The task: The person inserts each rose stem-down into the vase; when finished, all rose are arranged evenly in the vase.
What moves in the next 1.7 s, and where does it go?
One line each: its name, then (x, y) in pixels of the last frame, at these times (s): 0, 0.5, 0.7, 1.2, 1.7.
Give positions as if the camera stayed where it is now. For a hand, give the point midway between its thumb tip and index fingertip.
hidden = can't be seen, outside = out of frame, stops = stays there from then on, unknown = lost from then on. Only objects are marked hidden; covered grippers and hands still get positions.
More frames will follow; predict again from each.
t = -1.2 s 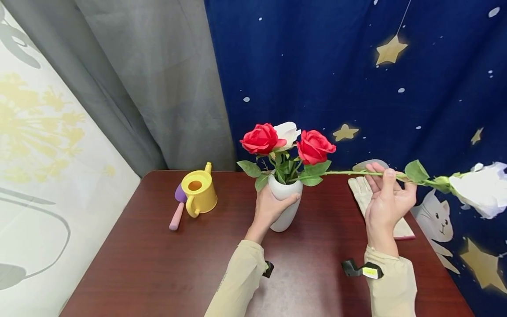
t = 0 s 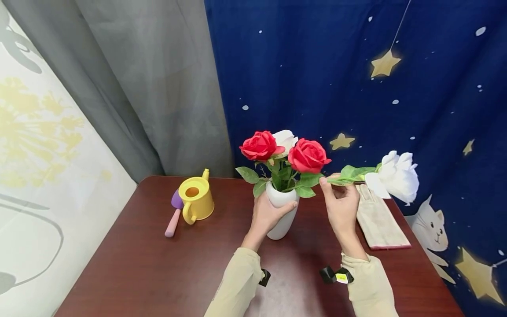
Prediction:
white rose with green stem: (391, 177) (368, 177) (358, 176) (340, 169) (337, 165)
right hand: (320, 178) (306, 184) (301, 185) (290, 187) (296, 185)

